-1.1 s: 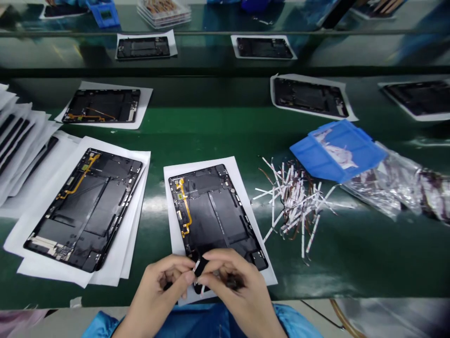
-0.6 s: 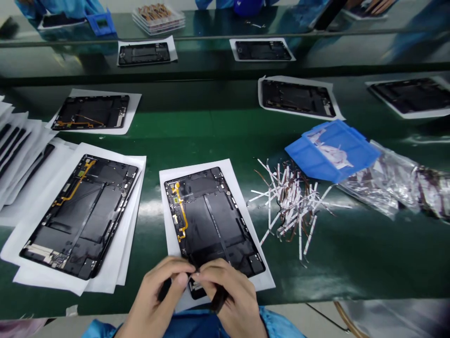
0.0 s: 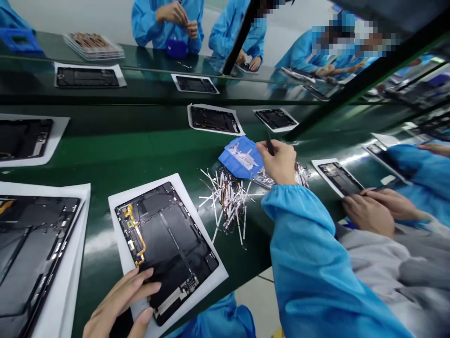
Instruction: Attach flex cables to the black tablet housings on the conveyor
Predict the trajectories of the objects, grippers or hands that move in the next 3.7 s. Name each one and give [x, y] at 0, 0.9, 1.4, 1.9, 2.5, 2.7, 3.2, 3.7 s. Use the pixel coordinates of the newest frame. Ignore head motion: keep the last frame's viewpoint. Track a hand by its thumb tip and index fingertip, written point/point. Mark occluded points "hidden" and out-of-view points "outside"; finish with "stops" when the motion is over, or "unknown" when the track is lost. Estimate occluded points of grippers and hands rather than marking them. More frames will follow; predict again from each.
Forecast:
black tweezers: [270, 146] [169, 246] [167, 231] [165, 228] [160, 225] [160, 225] [160, 226] [163, 217]
thin copper flex cable: [148, 285] [146, 266] [151, 256] [151, 253] [150, 250] stops
small black pry tool: [122, 324] hidden hidden hidden [123, 314] [123, 312] [124, 314] hidden
left hand: [143, 307]/[138, 275] [135, 337]/[145, 282] [141, 332]/[150, 281] [142, 337]/[152, 275] [135, 305]/[156, 274] [135, 302]/[156, 275] [140, 303]/[156, 275] [149, 290]/[152, 249]
right hand: [259, 145]/[259, 144] [152, 248]/[144, 252] [150, 236]/[149, 237] [150, 233]/[150, 232] [150, 226]/[149, 227] [151, 226]/[149, 227] [153, 225]/[149, 226] [158, 216]/[151, 212]

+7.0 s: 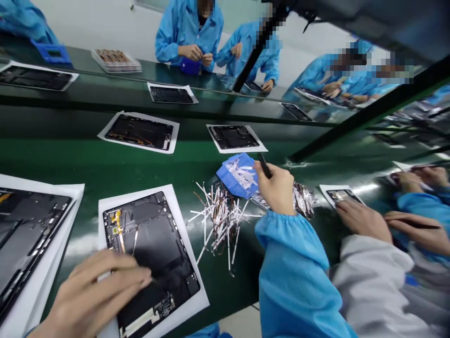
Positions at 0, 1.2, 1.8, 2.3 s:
black tweezers: [265, 166] [175, 261] [173, 261] hidden
small black pry tool: hidden [138, 230] [137, 230] [125, 222]
left hand: [130, 281]/[145, 275] [152, 225]/[150, 226] [150, 224]/[150, 224] [135, 214]/[141, 205]
right hand: [255, 161]/[254, 164] [188, 251]/[168, 244] [187, 250]/[167, 242] [172, 280]/[153, 272]

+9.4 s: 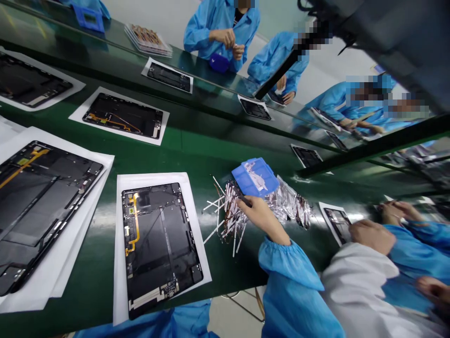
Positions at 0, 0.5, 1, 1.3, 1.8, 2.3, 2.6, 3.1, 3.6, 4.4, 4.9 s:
black tweezers: [245, 201] [246, 204] [290, 226] [241, 267] [196, 268] [218, 255] [221, 245] [194, 255] [190, 251] [180, 257] [166, 257]
thin copper flex cable: hidden hidden [251, 214] [213, 256] [166, 240] [181, 272] [163, 239] [156, 223] [157, 238] [157, 240] [152, 234]
small black pry tool: hidden hidden hidden [185, 275] [156, 287] [126, 298] [131, 294] [137, 287] [143, 280] [103, 297] [112, 286]
right hand: [234, 199]/[238, 209] [256, 186]/[256, 181] [268, 214]/[264, 217] [218, 251]/[216, 262] [177, 265]/[181, 280] [195, 260]/[205, 272] [197, 243]/[187, 250] [168, 262]/[172, 256] [167, 258]/[172, 255] [153, 262]/[160, 261] [142, 259]/[148, 261]

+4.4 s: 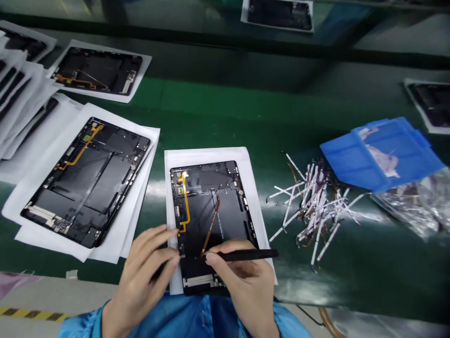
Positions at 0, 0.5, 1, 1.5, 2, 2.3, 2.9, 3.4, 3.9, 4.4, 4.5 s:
black tweezers: [243, 254] [222, 248] [221, 249] [222, 250] [235, 268] [217, 231] [187, 258] [192, 257] [192, 257] [192, 263] [196, 259]
thin copper flex cable: [211, 227] [203, 218] [204, 219] [204, 218] [157, 273] [153, 284] [174, 273] stops
small black pry tool: [159, 270] [166, 261] [167, 260] [171, 258] hidden hidden hidden hidden hidden hidden hidden
left hand: [174, 256]/[181, 252] [173, 247]/[176, 248] [174, 245]/[176, 248] [176, 247]/[177, 247] [174, 258]/[184, 243] [165, 288]/[171, 277] [169, 291]/[179, 282] [167, 289]/[174, 290] [167, 286]/[179, 280] [166, 281]/[171, 279] [167, 280]/[166, 286]
right hand: [207, 251]/[216, 252] [194, 244]/[201, 247] [193, 244]/[200, 248] [194, 245]/[199, 247] [200, 251]/[209, 253] [191, 227]/[199, 227] [185, 256]/[187, 252] [183, 255]/[187, 252] [189, 253]/[189, 249] [200, 255]/[186, 252] [192, 253]/[189, 249]

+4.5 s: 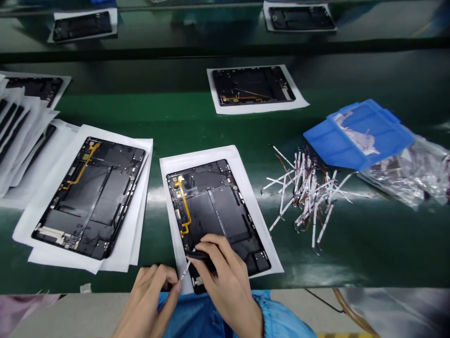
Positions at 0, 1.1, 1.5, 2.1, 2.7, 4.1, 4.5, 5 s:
black tweezers: [201, 258] [243, 311] [219, 299] [279, 252] [353, 193] [221, 211] [219, 208] [216, 203]
thin copper flex cable: [184, 271] [195, 271] [198, 279] hidden hidden [198, 230] [197, 229] [199, 224]
left hand: [177, 283]/[177, 289] [189, 274]/[190, 281] [194, 276]/[200, 279] [188, 260]/[205, 250] [178, 274]/[175, 221] [180, 279]/[193, 249] [179, 273]/[193, 249] [181, 276]/[197, 244]
right hand: [197, 252]/[194, 249] [203, 290]/[207, 289] [204, 271]/[202, 280] unknown

